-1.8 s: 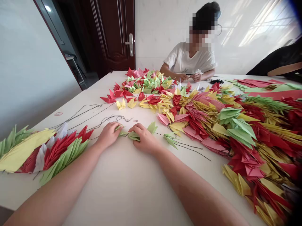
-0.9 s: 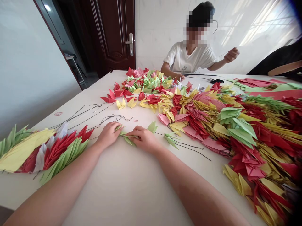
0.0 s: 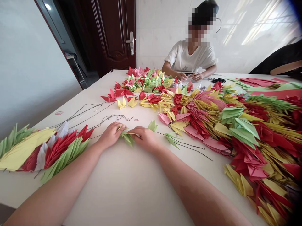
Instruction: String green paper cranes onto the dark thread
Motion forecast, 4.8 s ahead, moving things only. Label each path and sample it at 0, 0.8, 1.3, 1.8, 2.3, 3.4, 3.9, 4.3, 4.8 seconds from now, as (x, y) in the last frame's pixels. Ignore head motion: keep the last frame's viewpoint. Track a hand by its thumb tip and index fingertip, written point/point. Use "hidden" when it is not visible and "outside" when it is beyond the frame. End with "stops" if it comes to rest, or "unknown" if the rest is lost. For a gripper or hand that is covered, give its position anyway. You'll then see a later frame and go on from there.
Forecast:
bunch of green paper cranes: (124, 132) (124, 134) (123, 135) (125, 139) (125, 136) (118, 129) (121, 130) stops
green paper crane: (152, 126) (152, 126) (152, 126) (152, 126) (152, 126) hidden (142, 129) stops
green paper crane: (171, 139) (171, 139) (171, 139) (171, 139) (171, 139) (171, 139) (166, 129) stops
dark thread: (160, 133) (160, 133) (160, 133) (160, 133) (160, 133) (137, 130) (133, 133) stops
left hand: (126, 125)/(128, 129) (126, 126)/(127, 133) (123, 126)/(127, 133) (129, 130)/(130, 135) (132, 135)/(129, 135) (121, 125)/(119, 127) (123, 126)/(122, 129) stops
right hand: (134, 135)/(127, 134) (136, 135)/(128, 132) (134, 136)/(126, 135) (134, 137)/(124, 134) (135, 134)/(129, 129) (151, 125)/(152, 117) (145, 126)/(146, 119) (147, 125)/(145, 121) (145, 128)/(143, 122)

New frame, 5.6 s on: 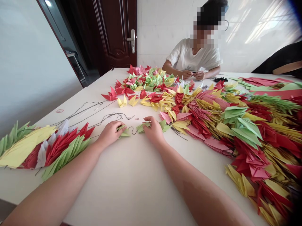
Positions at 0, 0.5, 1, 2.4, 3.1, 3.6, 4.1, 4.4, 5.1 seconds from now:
bunch of green paper cranes: (124, 131) (122, 131) (121, 129) (118, 121) (119, 124) (121, 122) (113, 121) (115, 122) (114, 129)
green paper crane: (142, 127) (142, 129) (143, 135) hidden hidden hidden hidden hidden (125, 132)
green paper crane: (164, 126) (164, 126) (164, 126) (159, 129) (157, 127) stops
dark thread: (133, 132) (133, 133) (134, 134) (129, 128) (130, 128) (135, 123) (137, 119) (142, 119) (164, 127)
left hand: (127, 126)/(126, 129) (128, 126)/(125, 130) (125, 124)/(122, 128) (125, 123)/(121, 113) (126, 125)/(121, 117) (127, 124)/(121, 119) (115, 118)/(108, 113) (113, 118)/(114, 114) (127, 133)/(131, 119)
right hand: (146, 126)/(144, 120) (143, 127)/(142, 121) (144, 128)/(141, 121) (133, 127)/(134, 126) (130, 132)/(136, 138) (139, 124)/(144, 134) (147, 122)/(150, 130) (160, 117)/(162, 124) (129, 130)/(130, 136)

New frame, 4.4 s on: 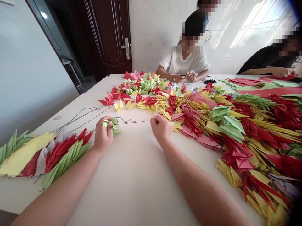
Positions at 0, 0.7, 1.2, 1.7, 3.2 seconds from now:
bunch of green paper cranes: (112, 126) (112, 133) (122, 132) (122, 134) (124, 135)
green paper crane: hidden (123, 135) (131, 128) (130, 129) (129, 132)
dark thread: (138, 122) (159, 128) stops
left hand: (111, 123)/(112, 118) (125, 135)/(128, 122) (124, 130)/(124, 129) (122, 126)/(123, 132) (126, 130)/(127, 134)
right hand: (155, 119)/(157, 125) (127, 133)/(128, 138) (134, 126)/(134, 130) (133, 126)/(131, 131) (131, 128)/(132, 135)

